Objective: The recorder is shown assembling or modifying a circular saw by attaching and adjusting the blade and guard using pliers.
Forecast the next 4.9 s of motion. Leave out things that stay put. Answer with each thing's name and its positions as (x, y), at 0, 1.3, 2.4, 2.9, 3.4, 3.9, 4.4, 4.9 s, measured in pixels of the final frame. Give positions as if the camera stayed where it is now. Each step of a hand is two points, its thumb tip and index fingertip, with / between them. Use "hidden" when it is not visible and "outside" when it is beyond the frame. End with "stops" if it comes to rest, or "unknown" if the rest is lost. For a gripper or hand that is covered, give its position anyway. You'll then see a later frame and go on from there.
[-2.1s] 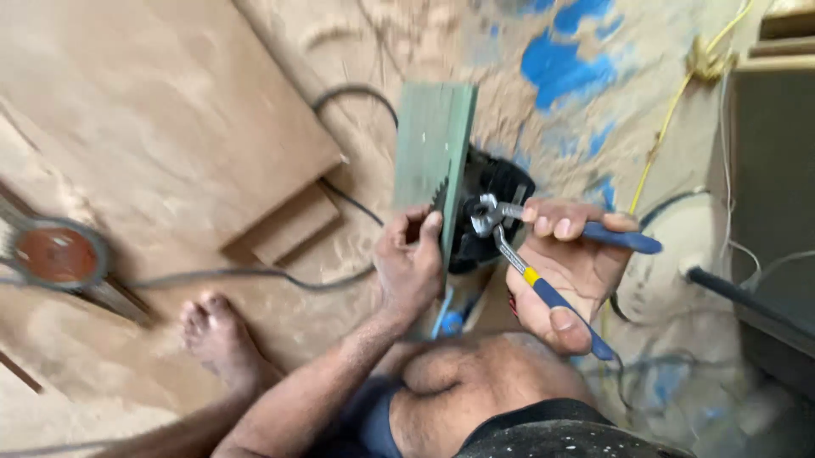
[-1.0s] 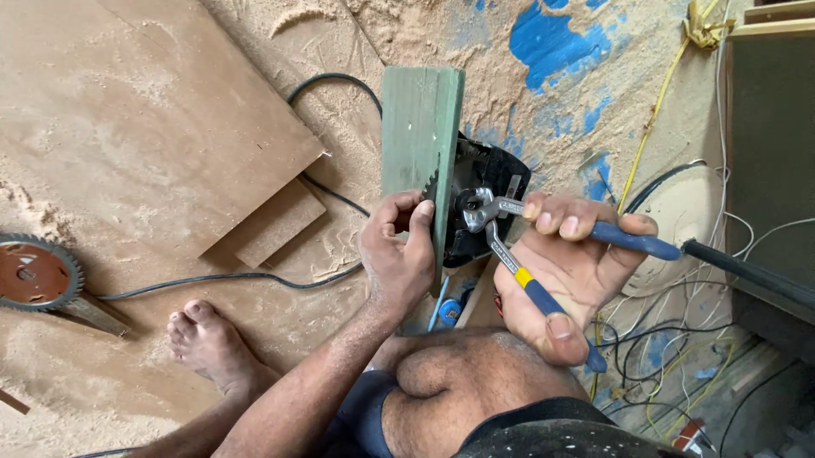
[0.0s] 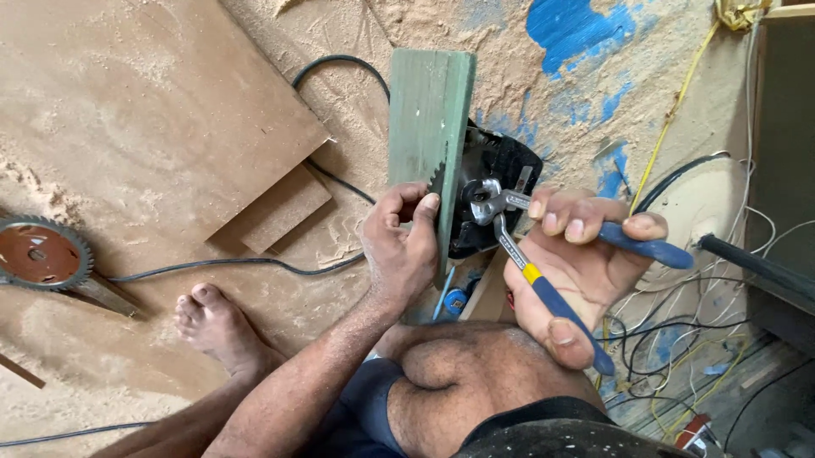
blue-handled pliers: (531, 234) outside outside stops
blue circular saw with green base plate: (458, 176) (338, 283) (338, 283) (445, 210) (490, 220) (520, 248) (523, 255) (539, 265)
reddish-brown circular saw blade: (38, 254) (38, 254) outside outside hidden hidden hidden hidden
left hand: (430, 199)/(426, 191) outside outside outside (173, 139)/(171, 88) (502, 75)/(493, 112) (505, 112)/(484, 138) (562, 92)/(526, 105)
right hand: (563, 331)/(633, 229) (482, 201)/(481, 191) (430, 214)/(386, 191) (511, 211)/(477, 180) (525, 218)/(481, 189) (524, 223)/(476, 197) (516, 220)/(472, 197) (515, 223)/(471, 197)

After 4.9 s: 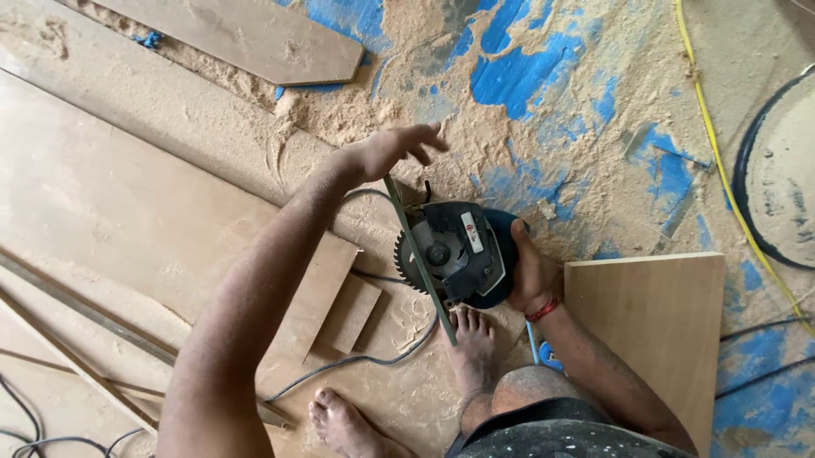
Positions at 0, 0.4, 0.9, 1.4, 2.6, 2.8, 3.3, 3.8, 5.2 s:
blue circular saw with green base plate: (448, 252) (420, 259) (416, 249) (417, 245) (452, 157) (465, 157) stops
long wooden plank with tapered end: (236, 32) (236, 32) (236, 32) (236, 32) (236, 32) (236, 32) (236, 32) (88, 9) (152, 235)
left hand: (432, 121)/(451, 135) (411, 157)/(391, 177) (407, 184)/(402, 185) (412, 200)/(384, 223) (165, 360)/(134, 335) (207, 305)/(156, 270) (266, 273)/(194, 238) (270, 275)/(203, 234) (184, 201)/(201, 197)
right hand: (518, 220)/(478, 219) (491, 215)/(457, 227) (474, 229)/(457, 254) (459, 219)/(440, 231) (529, 173)/(509, 173) (452, 265)/(453, 269) (290, 96)/(295, 39) (287, 88)/outside (407, 266)/(431, 225)

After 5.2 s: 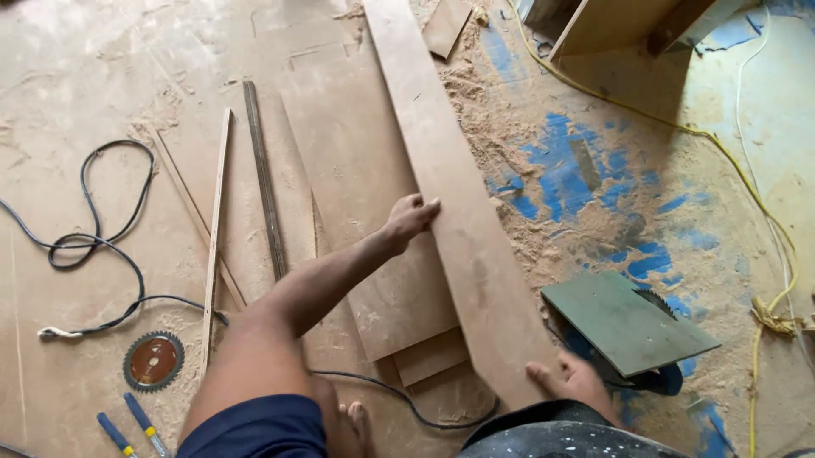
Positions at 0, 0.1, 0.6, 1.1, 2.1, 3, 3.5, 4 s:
long wooden plank with tapered end: (452, 197) (435, 202) (370, 209) (354, 187) (348, 190) (338, 204) stops
left hand: (438, 198)/(438, 204) (422, 213)/(420, 218) (379, 245)/(375, 247) (365, 219)/(338, 216) (357, 200)/(325, 173) (344, 206)/(321, 177) stops
right hand: (528, 363)/(550, 354) (515, 381)/(535, 369) (465, 395)/(464, 379) (443, 366)/(440, 352) (443, 367)/(443, 349) (440, 360)/(445, 363) stops

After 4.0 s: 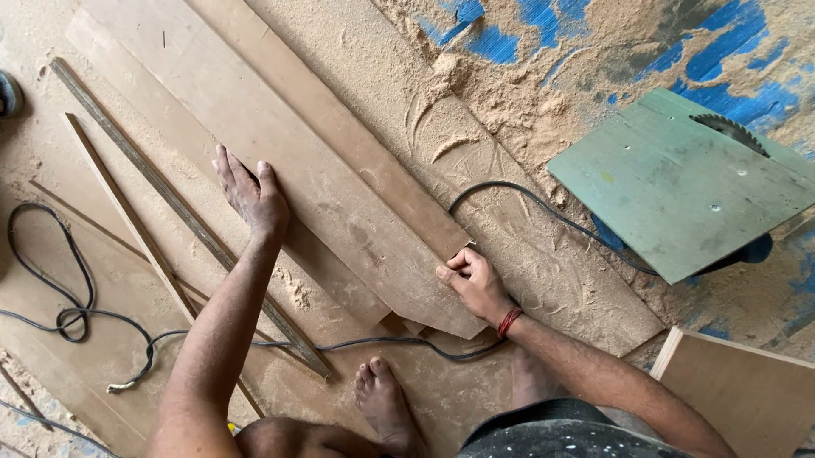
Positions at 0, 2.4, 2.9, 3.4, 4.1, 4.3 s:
long wooden plank with tapered end: (280, 153) (276, 165) (280, 168) (276, 168) (276, 199) (289, 199)
left hand: (265, 166)/(221, 147) (273, 108)/(195, 135) (270, 112)/(203, 139) (283, 156)/(236, 153) (293, 198)/(251, 199) (299, 199)/(260, 198)

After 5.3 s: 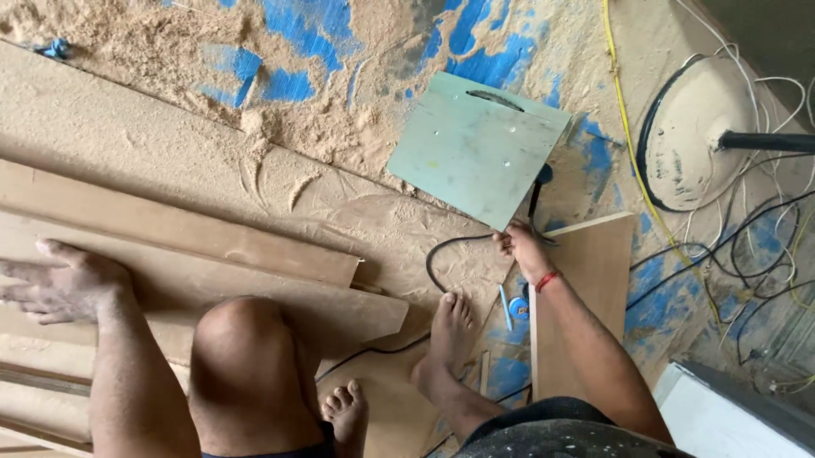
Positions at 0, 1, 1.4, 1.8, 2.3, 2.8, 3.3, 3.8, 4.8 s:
blue circular saw with green base plate: (480, 153) (446, 145) (350, 215) (381, 247) (377, 250) (376, 243) (375, 239) (369, 236) (356, 228)
left hand: (38, 244)/outside (92, 263)/(22, 279) (97, 273)/(29, 290) (98, 267)/(30, 282) (91, 262)/(20, 275) (80, 248)/(7, 261) (72, 247)/outside stops
right hand: (507, 228)/(497, 236) (508, 153)/(492, 149) (402, 221)/(372, 238) (414, 286)/(420, 287) (403, 295)/(407, 284) (396, 285)/(408, 284) (393, 284)/(399, 282) (386, 279)/(397, 279) (370, 267)/(383, 272)

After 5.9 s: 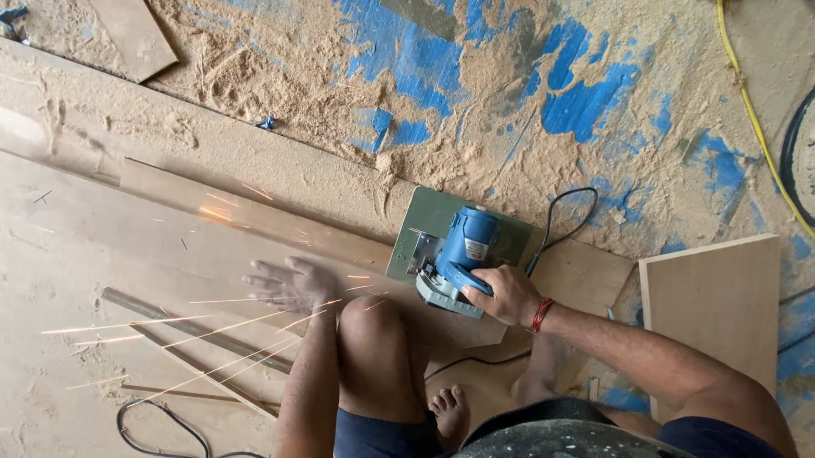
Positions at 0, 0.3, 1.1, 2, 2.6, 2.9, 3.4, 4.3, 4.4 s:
blue circular saw with green base plate: (458, 252) (456, 250) (436, 261) (410, 253) (405, 241) (417, 245) (419, 252) (400, 247) (394, 249)
left hand: (282, 257)/(248, 262) (288, 258)/(253, 264) (282, 266)/(241, 275) (283, 264)/(239, 271) (292, 258)/(257, 263) (320, 268)/(287, 272) (342, 278)/(313, 282) (352, 282)/(320, 286) (352, 286)/(318, 291)
right hand: (464, 290)/(480, 296) (461, 286)/(475, 290) (442, 291)/(458, 293) (419, 283)/(435, 284) (409, 274)/(426, 281) (423, 277)/(438, 280) (423, 282)/(444, 291) (400, 280)/(425, 287) (394, 281)/(417, 288)

